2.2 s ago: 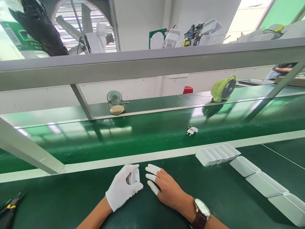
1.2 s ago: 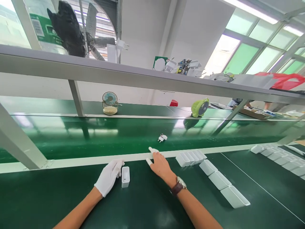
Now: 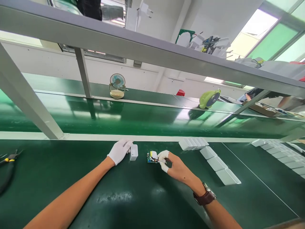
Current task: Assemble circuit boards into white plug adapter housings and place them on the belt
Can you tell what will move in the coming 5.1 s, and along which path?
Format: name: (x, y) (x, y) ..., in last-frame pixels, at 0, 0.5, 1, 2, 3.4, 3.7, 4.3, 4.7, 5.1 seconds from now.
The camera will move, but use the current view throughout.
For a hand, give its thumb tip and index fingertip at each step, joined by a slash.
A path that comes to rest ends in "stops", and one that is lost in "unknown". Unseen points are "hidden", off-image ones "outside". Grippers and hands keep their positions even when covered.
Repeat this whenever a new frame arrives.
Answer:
white plug adapter housing: (134, 152) (134, 152) (134, 152) (134, 152) (132, 160) (132, 161) stops
circuit board with white plug cap: (153, 157) (174, 163) (202, 182) (184, 173) (171, 156) (156, 150) (154, 151) (151, 151) (148, 151)
left hand: (132, 140)/(133, 143) (129, 140)/(129, 138) (152, 169)/(157, 160) (154, 172)/(154, 157) (132, 166)/(135, 149) (135, 167)/(135, 150) stops
right hand: (162, 162)/(159, 160) (166, 162)/(164, 152) (168, 173)/(159, 162) (172, 171)/(165, 163) (151, 164)/(149, 150) (147, 168)/(144, 153) (146, 168)/(143, 152) stops

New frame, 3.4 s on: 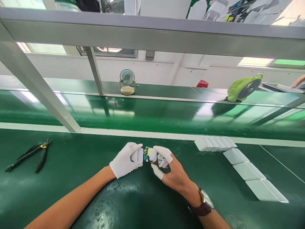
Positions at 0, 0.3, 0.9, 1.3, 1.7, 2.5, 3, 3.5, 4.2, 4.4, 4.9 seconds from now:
circuit board with white plug cap: (152, 156) (148, 158) (148, 159) (147, 158) (146, 159) (138, 148) (139, 149) (141, 144) (136, 150) (137, 149) (137, 153)
left hand: (139, 162)/(141, 145) (141, 163)/(141, 146) (142, 165)/(142, 148) (142, 165)/(142, 148) (142, 164)/(142, 148) (138, 151)/(141, 150) (139, 153)/(140, 150) (134, 148)/(138, 142) (134, 143)/(137, 144) (134, 143)/(138, 144) (131, 142)/(136, 142)
right hand: (157, 162)/(154, 147) (153, 166)/(149, 149) (152, 166)/(148, 149) (153, 165)/(147, 150) (151, 165)/(146, 150) (149, 162)/(143, 152) (147, 161)/(141, 156) (146, 157)/(139, 150) (143, 160)/(138, 151) stops

